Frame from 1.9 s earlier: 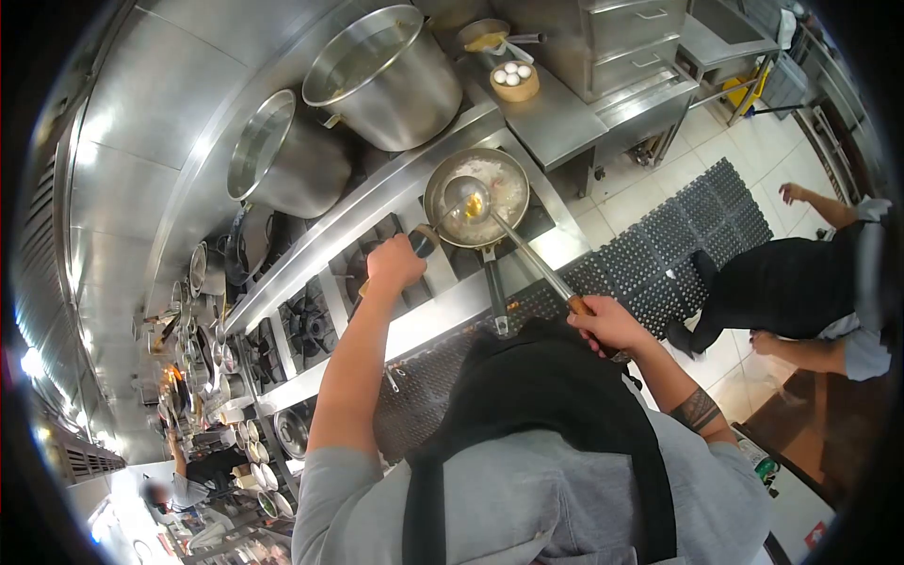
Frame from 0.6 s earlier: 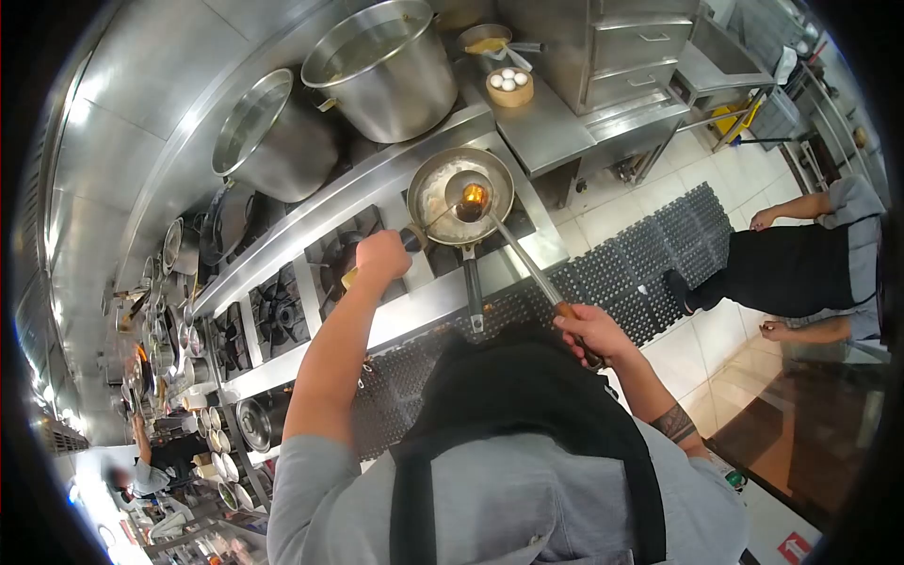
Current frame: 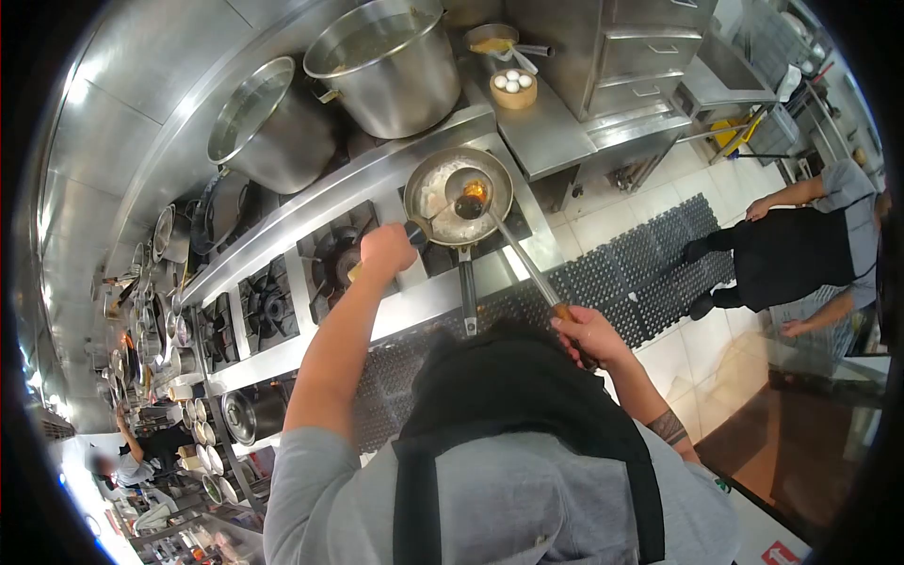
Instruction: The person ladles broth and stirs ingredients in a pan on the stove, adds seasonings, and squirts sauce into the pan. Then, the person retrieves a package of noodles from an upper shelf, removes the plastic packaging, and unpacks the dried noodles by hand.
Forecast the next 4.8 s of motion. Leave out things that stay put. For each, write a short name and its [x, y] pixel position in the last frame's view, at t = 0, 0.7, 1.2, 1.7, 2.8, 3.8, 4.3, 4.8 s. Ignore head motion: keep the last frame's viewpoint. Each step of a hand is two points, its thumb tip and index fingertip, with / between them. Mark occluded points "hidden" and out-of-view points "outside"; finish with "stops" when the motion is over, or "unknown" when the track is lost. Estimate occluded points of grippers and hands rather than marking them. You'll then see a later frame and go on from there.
long steel ladle with wooden handle: [518, 251] [520, 232] [513, 239] [515, 207] [493, 241] hidden hidden [493, 244]
squeeze bottle of amber sauce: [393, 249] [400, 297] [394, 310] [393, 310] [354, 355] [170, 455] [169, 430] hidden
left hand: [406, 248]/[397, 238] [424, 299]/[398, 285] [418, 308]/[388, 298] [419, 309]/[388, 298] [365, 363]/[347, 345] [172, 452]/[164, 456] [177, 437]/[173, 438] [188, 448]/[183, 443]
right hand: [554, 322]/[563, 330] [545, 293]/[546, 258] [538, 295]/[536, 272] [551, 293]/[559, 254] [486, 293]/[489, 257] [235, 398]/[231, 384] [301, 472]/[309, 461] [291, 484]/[302, 482]

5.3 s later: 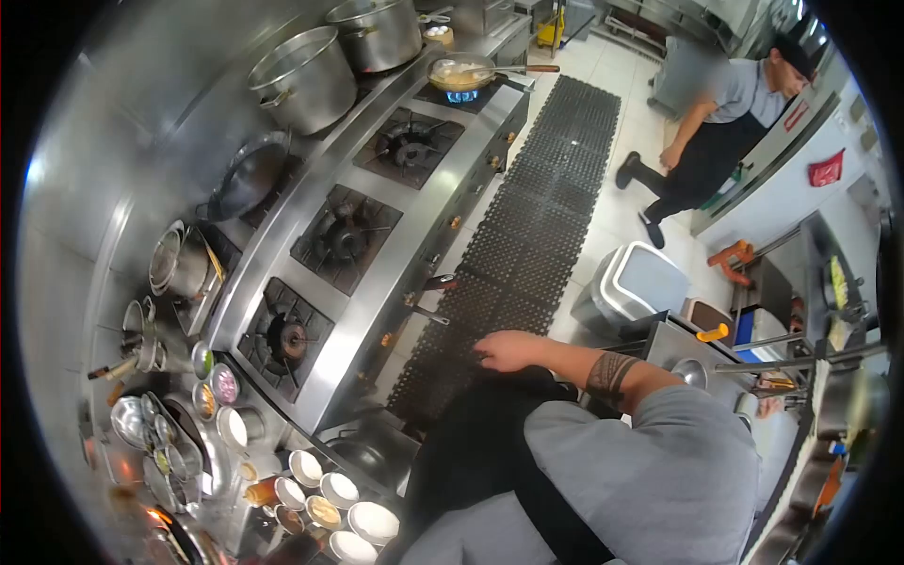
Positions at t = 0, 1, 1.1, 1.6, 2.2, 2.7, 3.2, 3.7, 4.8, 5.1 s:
long steel ladle with wooden handle: [506, 69] [506, 69] [506, 69] [493, 68] [509, 40] [520, 39] [519, 39] [516, 38] [506, 46] [496, 52]
squeeze bottle of dark sauce: hidden [475, 109] [468, 109] [457, 79] [469, 51] [476, 50] [477, 52] [475, 54] [484, 62] [505, 86]
left hand: outside [501, 114]/[482, 108] [490, 114]/[469, 111] [472, 84]/[450, 88] [479, 61]/[462, 65] [481, 57]/[471, 62] [479, 59]/[470, 64] [477, 60]/[469, 66] [499, 63]/[484, 74] [519, 86]/[505, 97]
right hand: [486, 365]/[478, 352] [516, 112]/[502, 89] [523, 87]/[513, 70] [524, 63]/[524, 70] [551, 37]/[539, 39] [558, 36]/[554, 39] [554, 36]/[551, 38] [551, 34]/[549, 37] [547, 42]/[539, 44] [540, 49]/[526, 44]

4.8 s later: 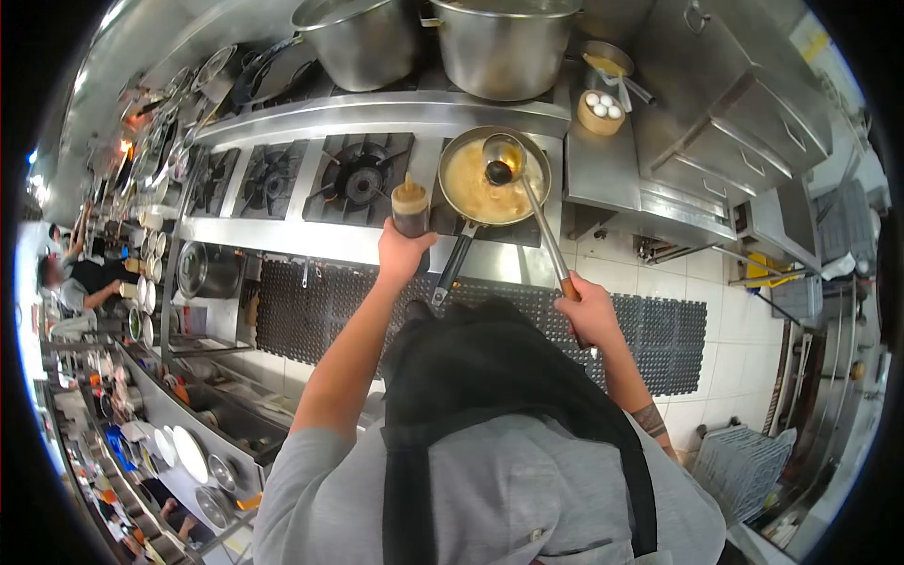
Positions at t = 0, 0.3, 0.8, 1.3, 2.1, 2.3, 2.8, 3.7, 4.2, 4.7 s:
long steel ladle with wooden handle: [542, 226] [546, 213] [519, 225] [507, 221] hidden hidden hidden hidden hidden hidden
squeeze bottle of dark sauce: [410, 213] [391, 263] [364, 324] [293, 393] [192, 424] [171, 404] [127, 334] [103, 281] [119, 283] [105, 289]
left hand: [434, 236]/[406, 222] [414, 283]/[387, 270] [391, 335]/[361, 317] [320, 386]/[298, 381] [217, 416]/[203, 417] [192, 394]/[185, 398] [260, 418]/[270, 422] [242, 394]/[252, 396] [213, 353]/[222, 353] [234, 385]/[243, 383]
right hand: [562, 301]/[560, 286] [573, 288]/[574, 259] [558, 299]/[556, 293] [524, 226]/[536, 192] [202, 430]/[188, 418] [182, 406]/[176, 398] [144, 336]/[141, 333] [111, 282]/[104, 274] [127, 284]/[117, 276] [133, 339]/[122, 339]

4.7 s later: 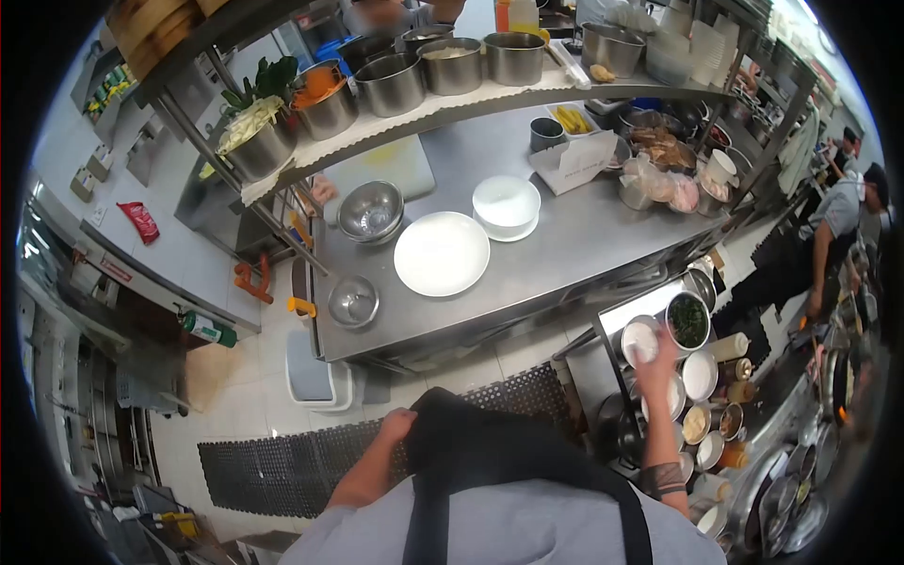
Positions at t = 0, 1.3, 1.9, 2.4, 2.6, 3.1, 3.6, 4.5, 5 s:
left hand: [417, 413]/[414, 417] [346, 441]/[351, 437] [308, 455]/[312, 452] [306, 432]/[307, 429] [300, 445]/[302, 442] [316, 537]/[318, 531] [336, 544]/[339, 542] [290, 491]/[295, 484] [296, 436]/[299, 430]
right hand: [638, 350]/[666, 325] outside [222, 552]/[224, 551] [201, 544]/[202, 545] [201, 549]/[205, 559] [199, 556]/[204, 558] [199, 559]/outside [210, 545]/[213, 553] [220, 546]/[217, 546]

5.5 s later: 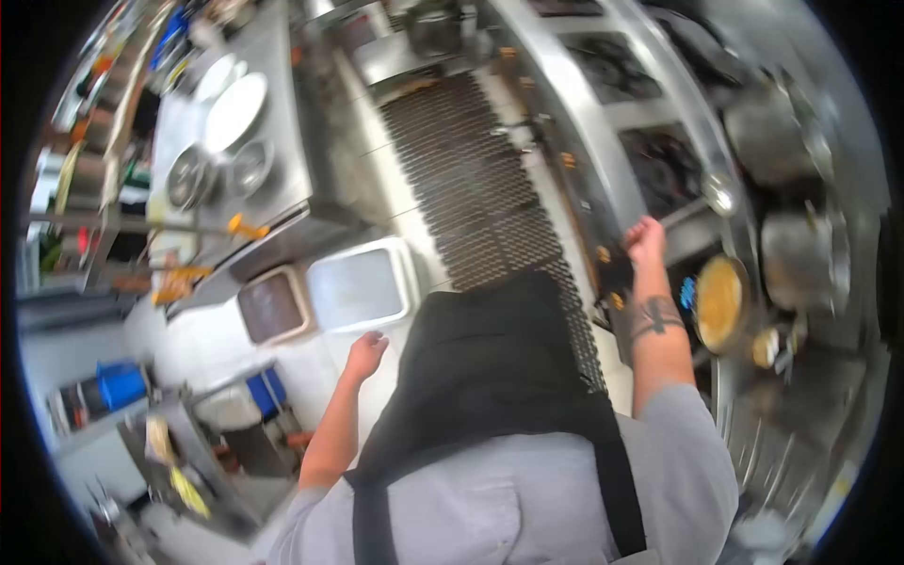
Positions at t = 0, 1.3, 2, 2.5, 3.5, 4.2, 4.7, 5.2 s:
long steel ladle with wooden handle: [681, 215] hidden hidden hidden hidden hidden [662, 223] [662, 223]
left hand: [385, 340]/[379, 336] [300, 135]/[296, 126] [303, 134]/[298, 125] [304, 123]/[297, 113] [457, 459]/[459, 456] [274, 441]/[278, 439] [270, 400]/[273, 397] [316, 410]/[318, 404]
right hand: [641, 214]/[646, 225] [336, 159]/[351, 160] [361, 165]/[375, 156] [449, 159]/[451, 161] [375, 405]/[376, 383] [300, 383]/[314, 376] [431, 434]/[435, 438] [576, 294]/[572, 301]

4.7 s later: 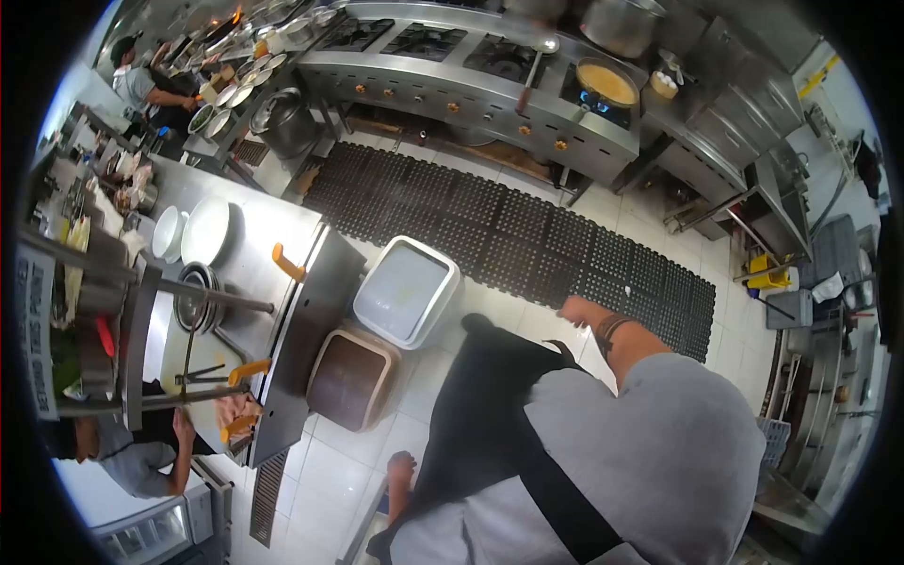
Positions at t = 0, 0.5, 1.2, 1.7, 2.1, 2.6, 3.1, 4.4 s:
left hand: [416, 463]/[415, 460] [463, 416]/[459, 414] [492, 326]/[492, 332] [496, 295]/[492, 301] [492, 401]/[487, 401] [457, 486]/[456, 483] [334, 548]/[331, 542] [200, 542]/[203, 540]
right hand: [560, 315]/[565, 319] [534, 154]/[536, 161] [524, 128]/[523, 136] [505, 174]/[511, 179] [502, 270]/[507, 271] [455, 349]/[463, 347] [286, 509]/[289, 503] [224, 489]/[227, 487]

